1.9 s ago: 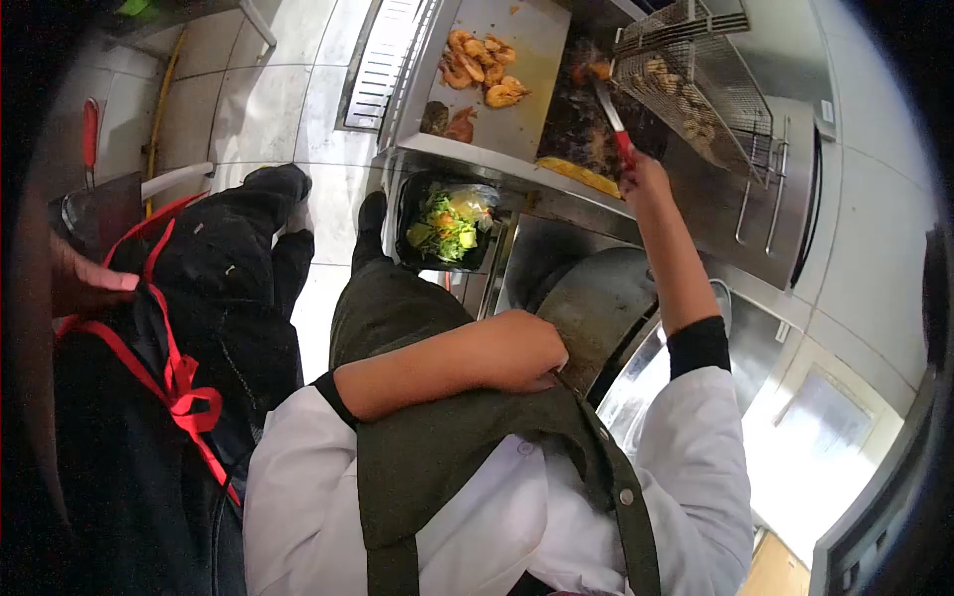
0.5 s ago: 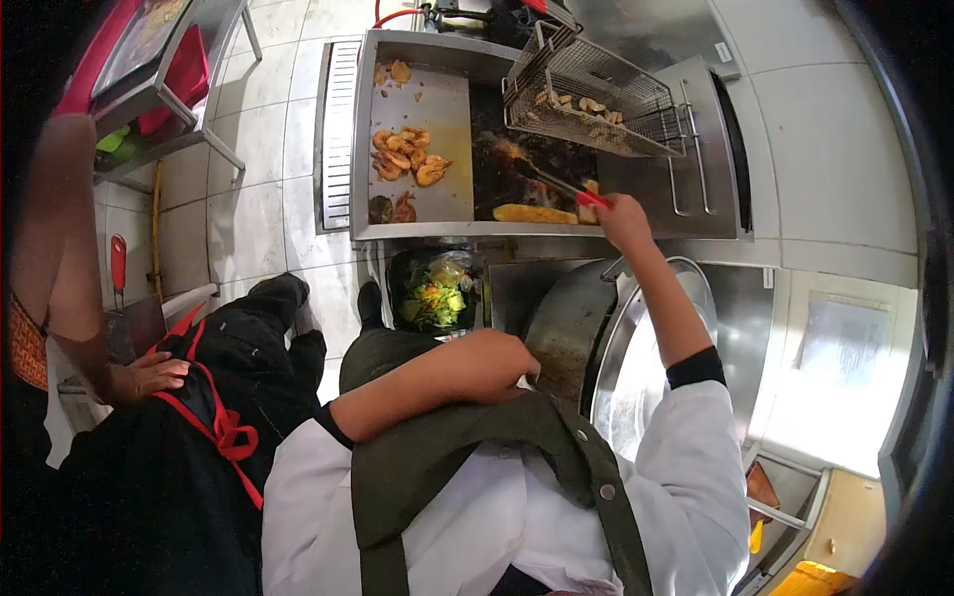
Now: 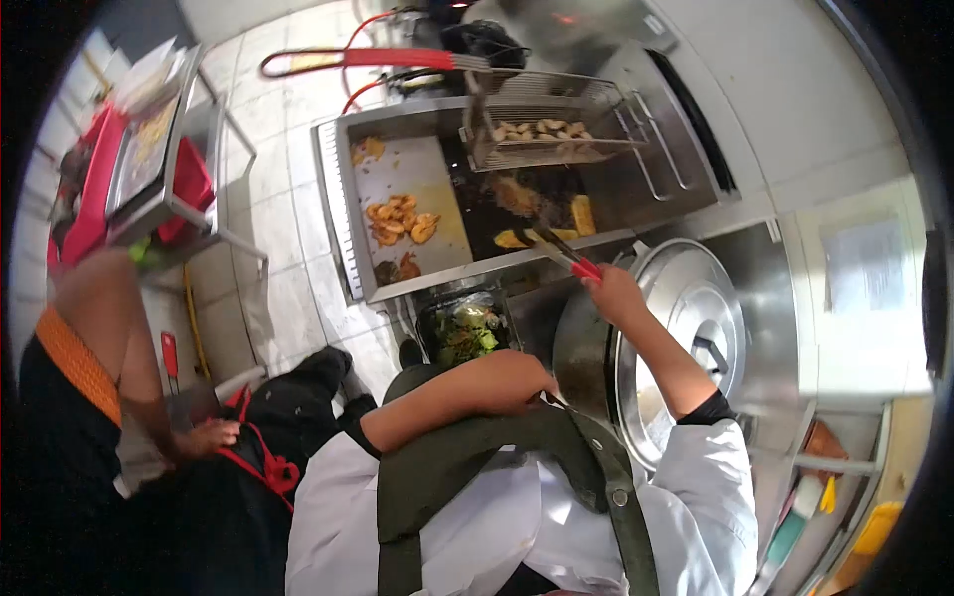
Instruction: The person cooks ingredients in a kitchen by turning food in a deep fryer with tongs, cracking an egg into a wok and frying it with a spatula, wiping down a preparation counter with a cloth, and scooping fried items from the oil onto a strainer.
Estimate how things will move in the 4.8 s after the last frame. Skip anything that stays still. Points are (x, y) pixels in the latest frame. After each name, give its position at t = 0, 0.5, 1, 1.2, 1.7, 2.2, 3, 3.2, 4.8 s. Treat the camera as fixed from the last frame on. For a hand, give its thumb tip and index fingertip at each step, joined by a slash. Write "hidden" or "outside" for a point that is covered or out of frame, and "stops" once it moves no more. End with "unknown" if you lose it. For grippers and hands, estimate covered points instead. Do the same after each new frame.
red-handled metal tongs: (566, 256) (570, 257) (540, 164) (495, 149) stops
left hand: (535, 405)/(548, 398) (531, 418)/(542, 413) (527, 414)/(549, 409) (514, 410)/(535, 403) (562, 452)/(571, 444) (640, 539)/(642, 539) (665, 572)/(669, 562) (664, 572)/(668, 561) (275, 375)/(255, 353)
right hand: (585, 278)/(598, 280) (601, 289)/(605, 292) (574, 190)/(587, 191) (518, 153)/(532, 142) (696, 389)/(711, 368) (809, 520)/(812, 521) (819, 473)/(821, 471) (819, 474)/(820, 471) outside

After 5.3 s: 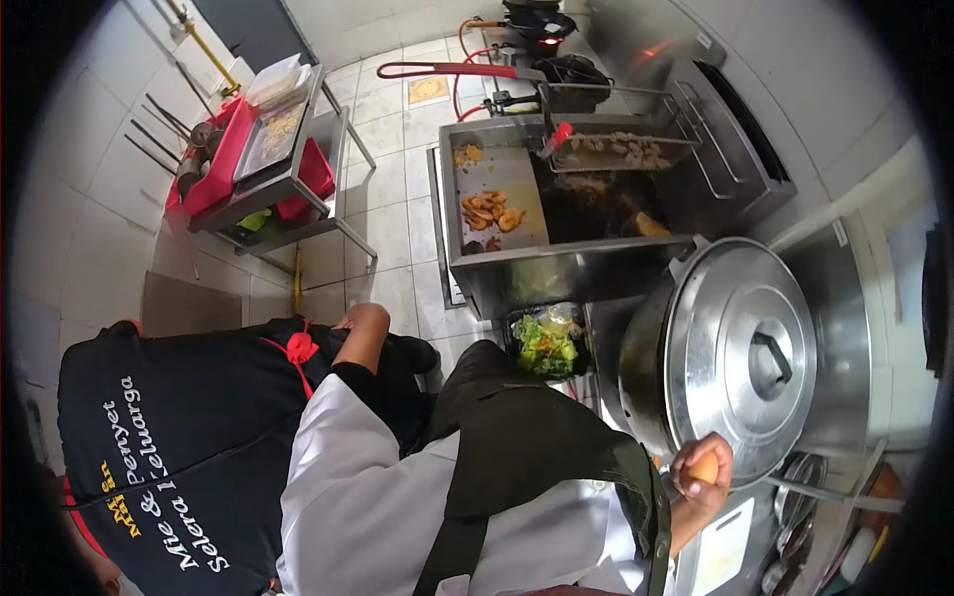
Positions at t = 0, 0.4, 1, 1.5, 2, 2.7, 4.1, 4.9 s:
brown egg: (702, 468) (677, 348) (612, 236) (642, 236) (596, 199) (605, 219) (367, 117) (397, 19)
left hand: (381, 342)/(366, 331) (374, 340)/(372, 330) (421, 364)/(420, 371) (413, 356)/(410, 365) (399, 352)/(397, 363) (400, 367)/(398, 380) (381, 110)/(386, 120) (403, 14)/(403, 16)
right hand: (693, 484)/(695, 460) (662, 363)/(664, 341) (603, 237)/(602, 228) (641, 229)/(636, 227) (596, 184)/(593, 196) (606, 203)/(604, 214) (363, 113)/(377, 106) (491, 23)/(501, 26)

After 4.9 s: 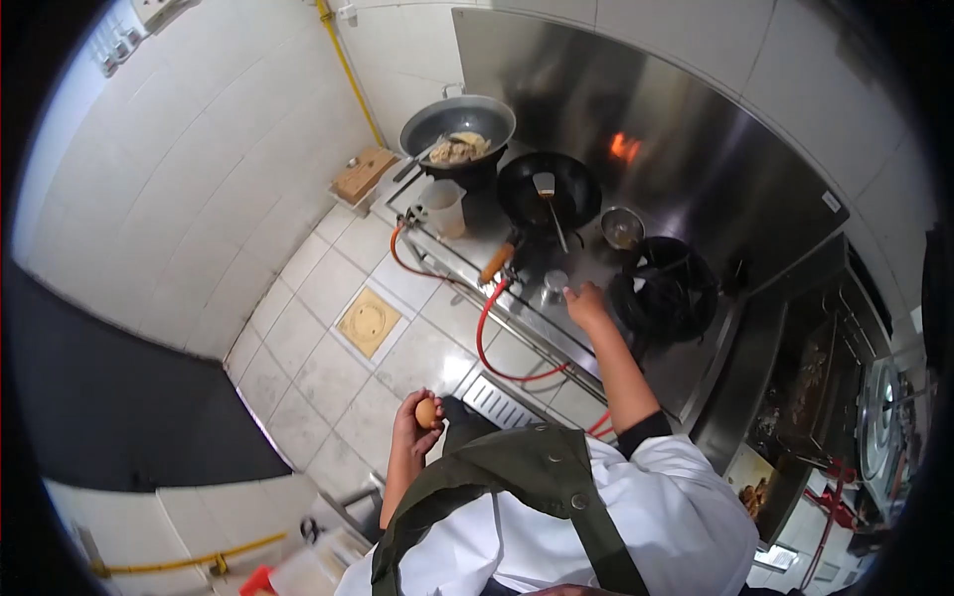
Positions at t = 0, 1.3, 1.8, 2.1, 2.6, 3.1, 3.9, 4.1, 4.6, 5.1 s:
brown egg: (428, 413) (316, 246) (322, 243) (351, 248) (386, 272) (396, 278) hidden hidden hidden hidden
long metal spatula: (555, 213) (539, 175) (559, 209) (615, 228) (617, 243) stops
left hand: (420, 389)/(429, 396) (322, 229)/(323, 236) (328, 226)/(329, 233) (357, 230)/(358, 238) (391, 252)/(393, 264) (408, 263)/(407, 274) (386, 303)/(386, 314) (384, 308)/(384, 316) (392, 310)/(391, 318) (404, 305)/(404, 316)
right hand: (568, 287)/(582, 281) (540, 215)/(548, 216) (551, 255)/(543, 262) (598, 266)/(589, 272) (593, 285)/(585, 289) (494, 298)/(505, 277) (493, 281)/(507, 271) (491, 281)/(506, 272) (493, 283)/(507, 273) (494, 291)/(503, 288)

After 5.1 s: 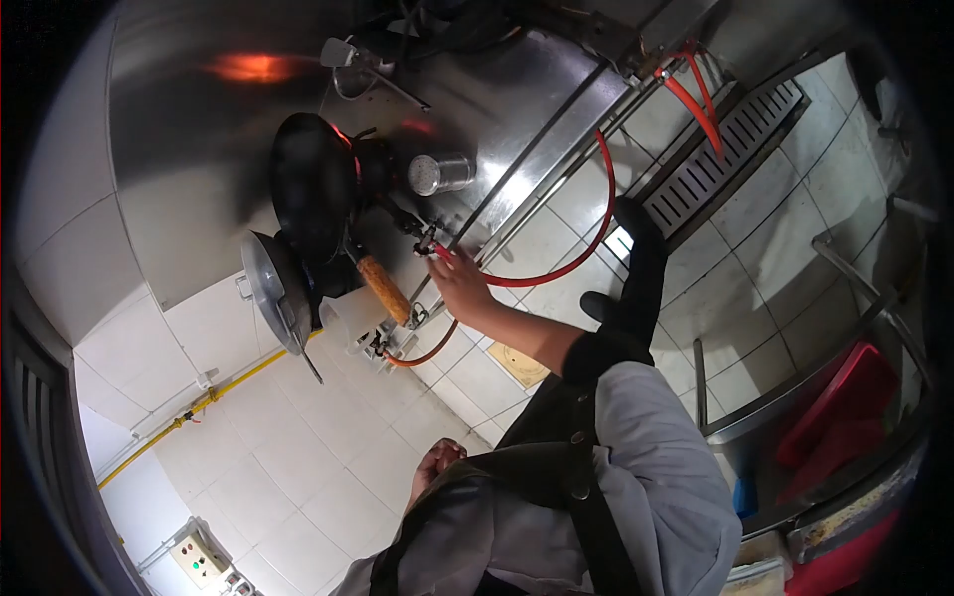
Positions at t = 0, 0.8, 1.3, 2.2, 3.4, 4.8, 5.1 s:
brown egg: hidden (546, 185) (517, 168) (482, 173) hidden (250, 220) (258, 213)
left hand: (432, 448)/(450, 444) (429, 382)/(412, 339) (428, 403)/(431, 382) (350, 387)/(338, 363) (223, 278)/(229, 269) (254, 230)/(248, 224) (263, 226)/(256, 217)
right hand: (441, 279)/(436, 264) (534, 199)/(537, 173) (515, 180)/(511, 147) (464, 163)/(474, 149) (223, 257)/(242, 264) (258, 223)/(251, 214) (267, 217)/(258, 208)

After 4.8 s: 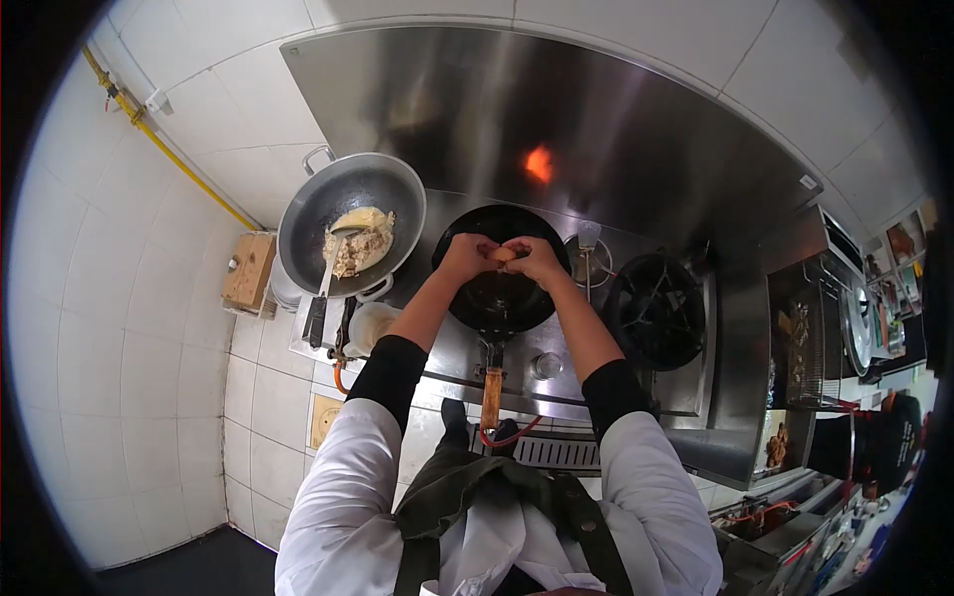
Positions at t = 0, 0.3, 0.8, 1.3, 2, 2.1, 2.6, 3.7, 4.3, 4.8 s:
brown egg: (502, 255) (504, 256) (499, 242) (501, 220) (364, 423) (344, 434) (320, 449) (317, 440) (313, 438) (322, 436)
metal seasoning shaker: (547, 365) (547, 365) (547, 365) (547, 365) (557, 369) (580, 357) (505, 259) (513, 265) (510, 260) (577, 350)
left hand: (499, 266)/(495, 248) (497, 267)/(495, 249) (495, 253)/(501, 234) (498, 239)/(486, 212) (360, 436)/(367, 430) (340, 446)/(348, 438) (318, 460)/(324, 452) (315, 453)/(318, 444) (311, 448)/(314, 440) (320, 448)/(322, 437)
right hand: (507, 270)/(503, 249) (508, 271)/(505, 250) (518, 250)/(509, 229) (568, 295)/(577, 264) (544, 378)/(565, 359) (564, 374)/(588, 352) (520, 262)/(495, 240) (528, 275)/(506, 249) (527, 273)/(507, 244) (558, 360)/(585, 342)

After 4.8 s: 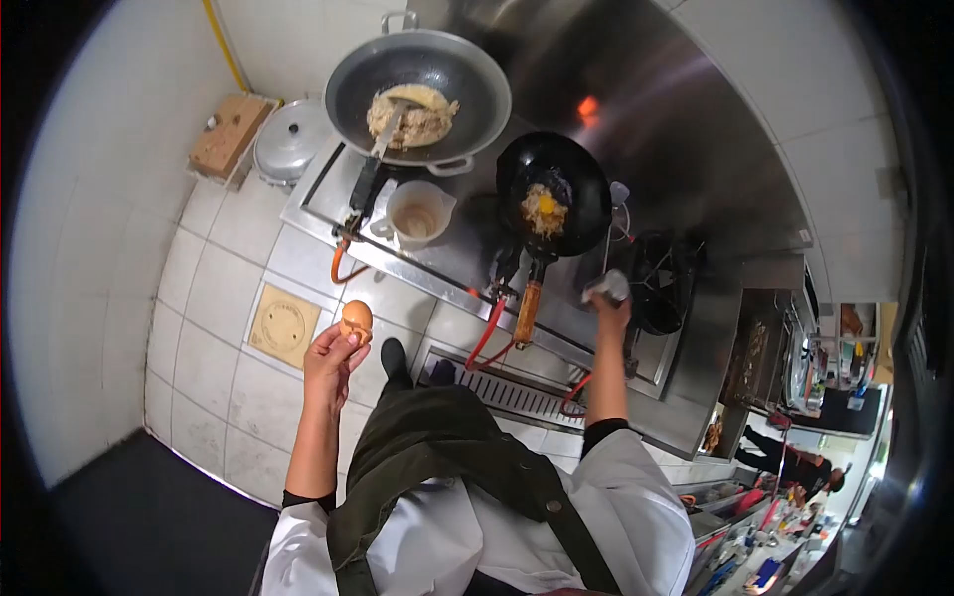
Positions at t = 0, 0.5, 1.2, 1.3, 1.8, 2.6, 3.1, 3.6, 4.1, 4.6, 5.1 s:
brown egg: (356, 320) (358, 382) (321, 385) (323, 386) (329, 389) (333, 393) (357, 409) (619, 475) (686, 493) (710, 512) (713, 517)
metal seasoning shaker: (607, 289) (574, 309) stops
left hand: (353, 335)/(352, 322) (359, 394)/(355, 383) (319, 396)/(317, 385) (322, 397)/(319, 386) (328, 401)/(325, 389) (333, 405)/(329, 393) (355, 427)/(352, 408) (615, 483)/(613, 473) (686, 496)/(679, 491) (712, 510)/(705, 507) (716, 518)/(708, 514)
right hand: (592, 292)/(614, 285) (504, 341)/(523, 324) (471, 305)/(487, 287) (472, 306)/(487, 288) (472, 307)/(487, 289) (465, 312)/(481, 294) (475, 446)/(479, 434) (539, 478)/(544, 472) (594, 485)/(589, 485) (638, 515)/(625, 514) (654, 519)/(647, 519)

